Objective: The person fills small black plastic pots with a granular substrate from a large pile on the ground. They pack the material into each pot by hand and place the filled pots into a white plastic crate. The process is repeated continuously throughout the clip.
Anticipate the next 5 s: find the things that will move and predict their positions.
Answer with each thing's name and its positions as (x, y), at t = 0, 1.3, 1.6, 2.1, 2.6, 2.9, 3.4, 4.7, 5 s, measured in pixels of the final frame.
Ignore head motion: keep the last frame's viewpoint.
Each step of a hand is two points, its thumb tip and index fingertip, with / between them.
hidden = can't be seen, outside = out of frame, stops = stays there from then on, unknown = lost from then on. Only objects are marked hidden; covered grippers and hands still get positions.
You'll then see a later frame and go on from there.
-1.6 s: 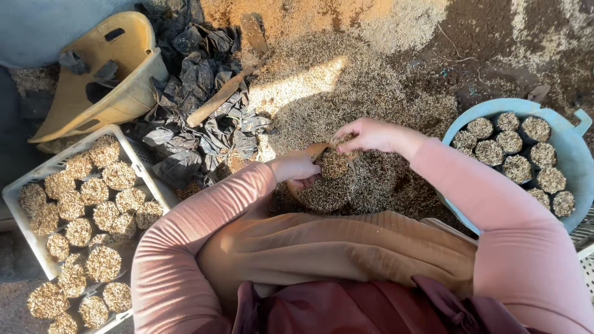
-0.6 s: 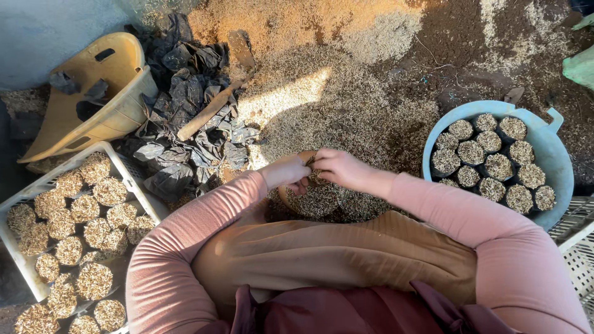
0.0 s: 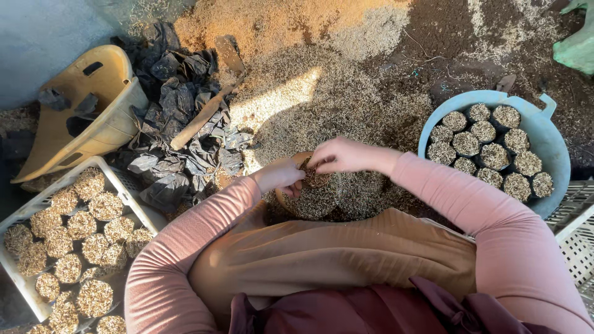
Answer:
small black plastic pot filled with substrate: (316, 175) (300, 175) (308, 179) (310, 177) (306, 177) (305, 180) (308, 175) (313, 176) (315, 174)
right hand: (319, 169)/(312, 166) (313, 180)/(302, 171) (310, 178)/(303, 174) (314, 177)/(308, 173) (318, 180)/(306, 171) (317, 182)/(304, 176) (318, 180)/(313, 173) (325, 151)/(324, 147) (323, 152)/(313, 150)

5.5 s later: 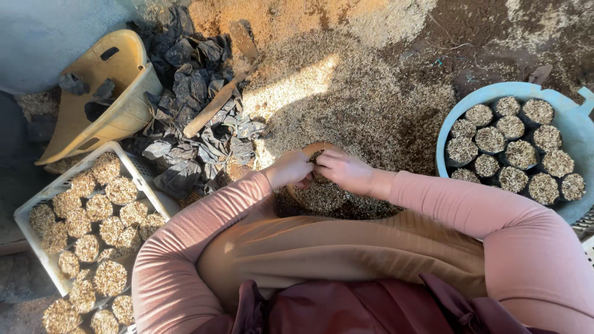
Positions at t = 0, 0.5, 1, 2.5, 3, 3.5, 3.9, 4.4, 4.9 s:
left hand: (310, 167)/(312, 174) (312, 168)/(310, 177) (309, 168)/(305, 180) (310, 175)/(312, 174) (309, 162)/(304, 162) (318, 159)/(314, 156) (318, 160)/(313, 160) (313, 160)/(311, 160) (320, 163)/(317, 157)
right hand: (330, 175)/(317, 170) (332, 174)/(320, 173) (340, 150)/(331, 155) (334, 165)/(326, 157) (333, 174)/(324, 165) (338, 190)/(317, 182) (336, 186)/(319, 179) (342, 188)/(325, 183) (332, 171)/(321, 166)

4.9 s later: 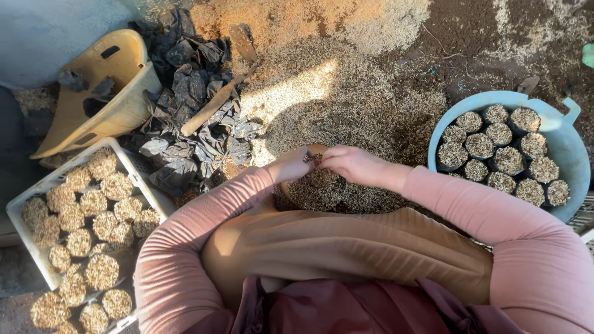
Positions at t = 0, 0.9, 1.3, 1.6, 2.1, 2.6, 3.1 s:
small black plastic pot filled with substrate: (319, 171) (186, 191) (132, 200) (149, 225) (145, 233) (133, 244) (133, 244)
left hand: (318, 163)/(316, 157) (265, 152)/(266, 149) (117, 207)/(128, 202) (131, 226)/(139, 212) (130, 230)/(141, 219) (162, 179)/(164, 178) (192, 176)/(186, 173)
right hand: (330, 171)/(320, 166) (386, 184)/(381, 175) (416, 182)/(409, 176) (407, 176)/(399, 170) (401, 183)/(396, 178) (404, 190)/(398, 183) (409, 196)/(405, 190)

